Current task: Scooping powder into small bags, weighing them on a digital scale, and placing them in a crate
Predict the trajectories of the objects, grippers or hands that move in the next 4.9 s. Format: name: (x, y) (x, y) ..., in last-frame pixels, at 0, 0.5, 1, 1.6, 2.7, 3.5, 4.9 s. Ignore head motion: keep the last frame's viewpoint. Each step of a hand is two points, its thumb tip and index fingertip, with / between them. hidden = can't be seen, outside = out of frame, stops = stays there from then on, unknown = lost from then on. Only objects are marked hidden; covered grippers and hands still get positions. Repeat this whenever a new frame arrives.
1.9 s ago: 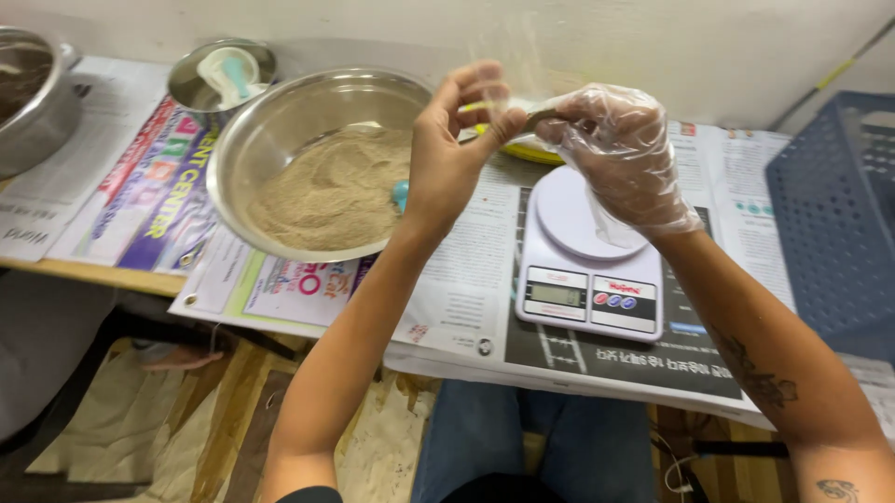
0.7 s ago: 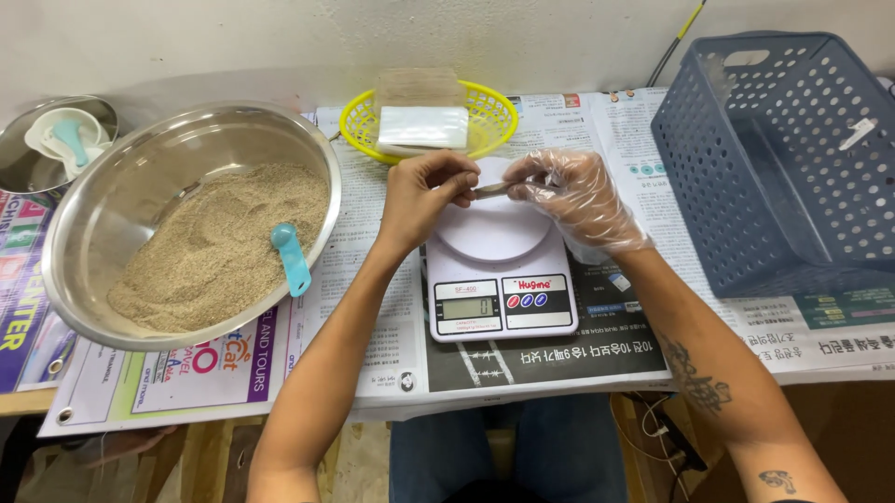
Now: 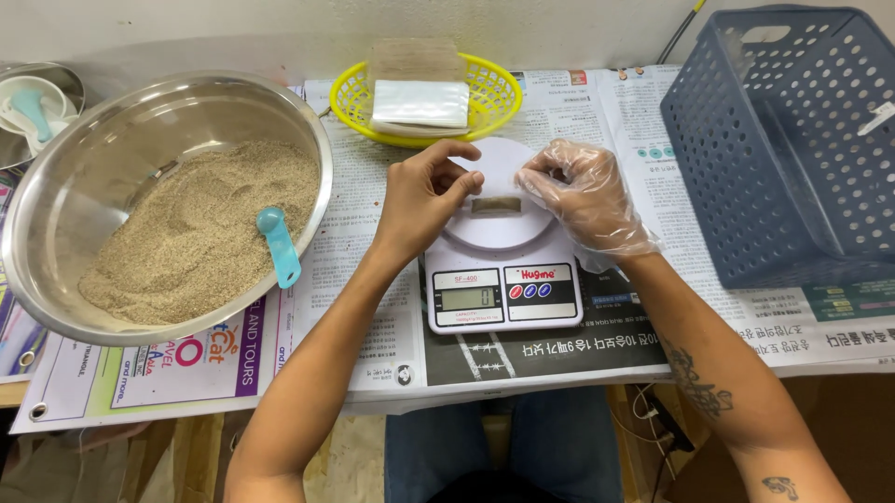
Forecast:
small clear plastic bag of powder: (494, 184) (492, 189) (492, 189) (492, 189) (492, 189) (499, 193) (594, 179)
left hand: (480, 175)/(477, 157) (451, 145)/(450, 145) (442, 141)/(441, 142) (448, 153)/(448, 154) (452, 167)/(439, 159) (501, 171)/(491, 166) (536, 182)/(524, 161)
right hand: (519, 176)/(522, 175) (522, 179)/(530, 183) (566, 122)/(569, 141) (563, 130)/(565, 146) (533, 150)/(542, 151) (509, 181)/(523, 149) (590, 184)/(602, 180)

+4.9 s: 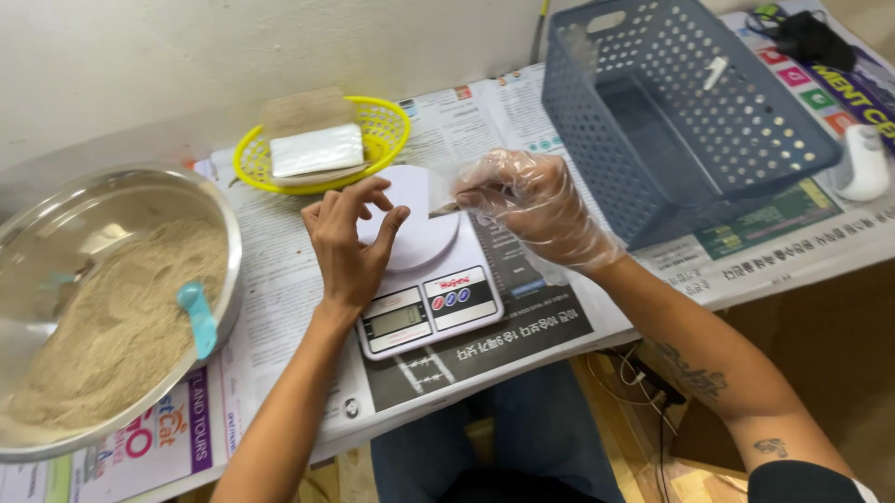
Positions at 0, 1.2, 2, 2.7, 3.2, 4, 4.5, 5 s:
small clear plastic bag of powder: (445, 193) (605, 97) (590, 102) (586, 88) hidden hidden hidden hidden
left hand: (410, 204)/(393, 188) (589, 51)/(605, 62) (587, 73)/(575, 44) (590, 47)/(579, 27) (443, 172)/(431, 168) (315, 109)/(318, 97) (310, 72)/(323, 75) (356, 103)/(354, 106)
right hand: (442, 198)/(454, 192) (627, 103)/(619, 101) (610, 136)/(597, 93) (593, 129)/(603, 140) (613, 70)/(645, 75) (401, 200)/(421, 209) (405, 195)/(423, 203) (419, 155)/(429, 121)

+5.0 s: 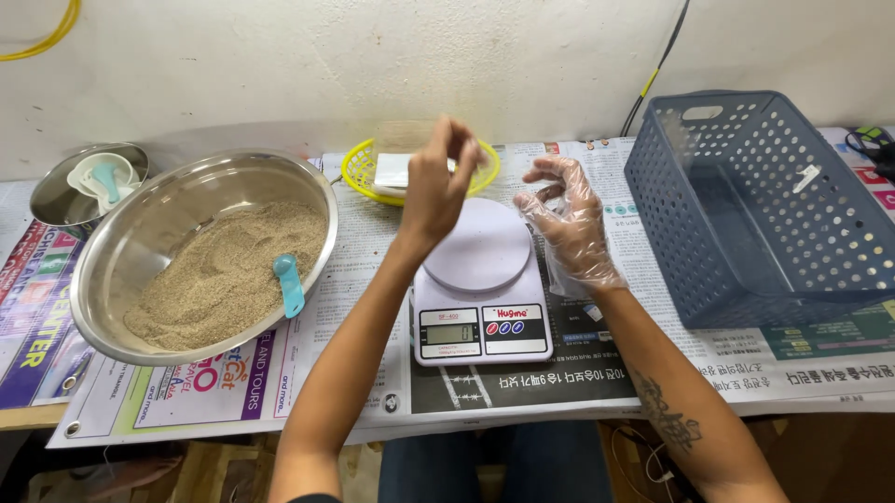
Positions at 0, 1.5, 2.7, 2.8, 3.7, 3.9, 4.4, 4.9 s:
small clear plastic bag: (473, 156) (478, 226) (473, 242) (466, 241) (106, 223) (128, 206) (73, 227) (54, 230)
light blue measuring scoop: (289, 284) (289, 284) (289, 284) (289, 284) (294, 280) (289, 265) (259, 176) (190, 220)
left hand: (474, 139)/(471, 141) (483, 229)/(464, 229) (455, 237)/(462, 229) (455, 240)/(459, 228) (154, 222)/(127, 245) (151, 213)/(132, 232) (89, 212)/(87, 234) (70, 213)/(74, 235)
right hand: (515, 194)/(531, 167) (486, 216)/(495, 219) (465, 250)/(454, 231) (465, 253)/(451, 236) (272, 324)/(247, 293) (256, 278)/(243, 278) (216, 165)/(212, 169) (145, 217)/(155, 229)

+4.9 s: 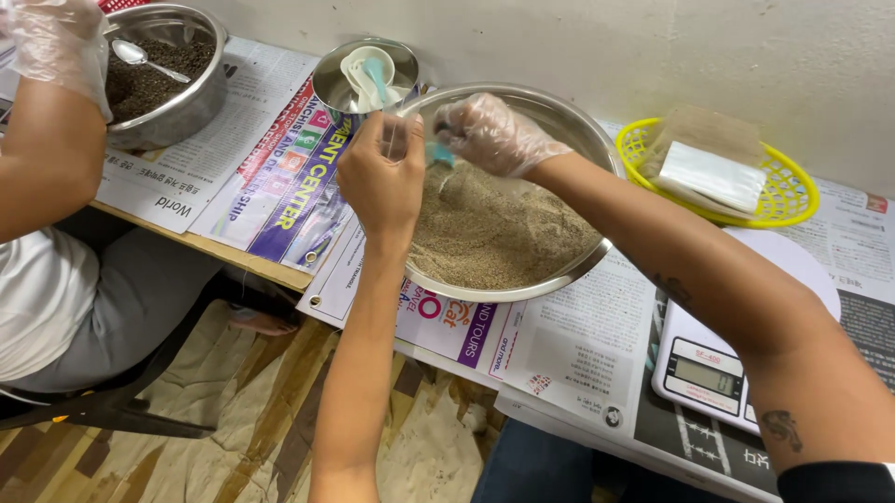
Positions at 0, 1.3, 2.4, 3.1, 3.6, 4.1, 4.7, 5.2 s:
small clear plastic bag: (397, 131) (458, 151) (451, 147) (481, 166) (469, 169) (459, 143) (747, 193) outside
light blue measuring scoop: (442, 145) (547, 161) (579, 147) (576, 127) (531, 128) (562, 218) (601, 241) (601, 241)
left hand: (417, 119)/(409, 141) (471, 155)/(455, 171) (462, 149)/(443, 166) (478, 183)/(460, 180) (481, 183)/(463, 183) (487, 125)/(480, 138) (806, 169)/(790, 191) outside
right hand: (439, 137)/(442, 151) (550, 147)/(539, 155) (598, 102)/(587, 123) (632, 85)/(612, 98) (581, 76)/(561, 98) (594, 197)/(568, 168) (759, 238)/(748, 215) outside

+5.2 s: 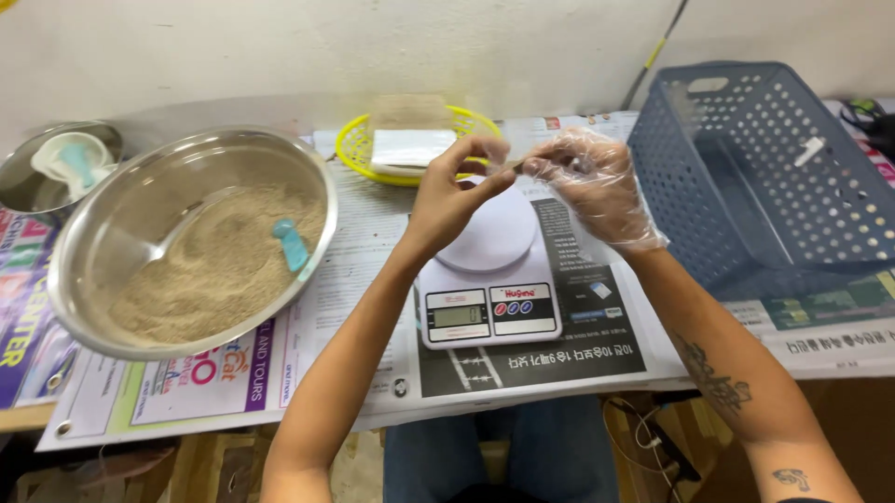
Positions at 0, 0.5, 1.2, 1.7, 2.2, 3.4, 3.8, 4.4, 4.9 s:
small clear plastic bag: (503, 155) (486, 191) (487, 201) (480, 210) (487, 207) stops
left hand: (516, 177)/(502, 148) (487, 196)/(476, 184) (480, 213)/(474, 200) (484, 226)/(476, 201) (483, 214)/(473, 193) (479, 211)/(472, 194) (475, 201)/(471, 195) (477, 199)/(476, 205) (474, 199)/(470, 190)
right hand: (518, 164)/(523, 156) (490, 186)/(495, 184) (496, 205)/(503, 194) (479, 213)/(493, 207) (488, 208)/(500, 202) (493, 204)/(501, 201) (493, 204)/(500, 199) (493, 205)/(502, 197) (505, 197)/(508, 196)

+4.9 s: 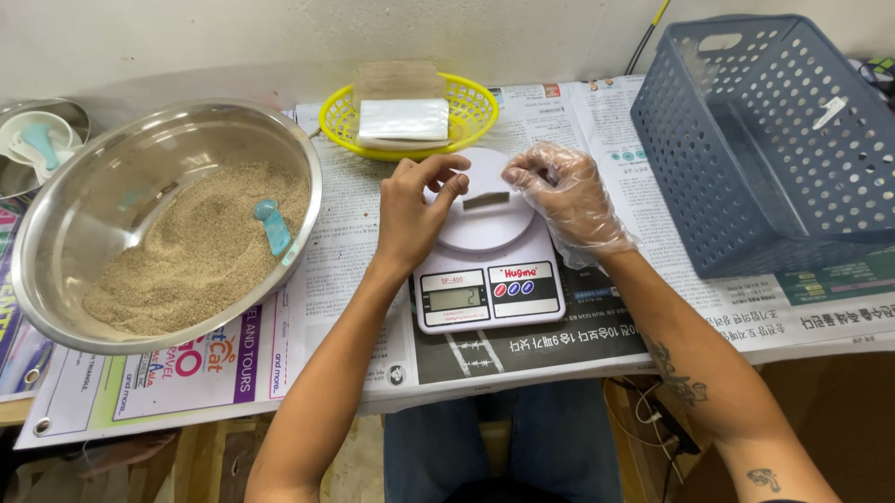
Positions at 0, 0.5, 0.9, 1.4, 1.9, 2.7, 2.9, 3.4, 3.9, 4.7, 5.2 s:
small clear plastic bag: (485, 184) (481, 192) (481, 192) (481, 192) (483, 194) (437, 187) (433, 179) (479, 191) (484, 189) (484, 189) (489, 174)
left hand: (471, 175)/(467, 166) (442, 163)/(433, 151) (441, 159)/(436, 164) (437, 163)/(434, 156) (471, 184)/(463, 153) (429, 186)/(414, 176) (431, 167)/(418, 164) (464, 175)/(447, 153) (438, 145)/(434, 135) (445, 160)/(439, 149) (457, 174)/(427, 125)
right hand: (504, 172)/(507, 171) (518, 175)/(519, 179) (532, 151)/(540, 166) (532, 150)/(533, 164) (509, 181)/(509, 152) (518, 167)/(517, 149) (506, 172)/(504, 156) (489, 174)/(484, 161) (555, 111)/(563, 122) (496, 167)/(515, 156) (511, 122)/(517, 123)

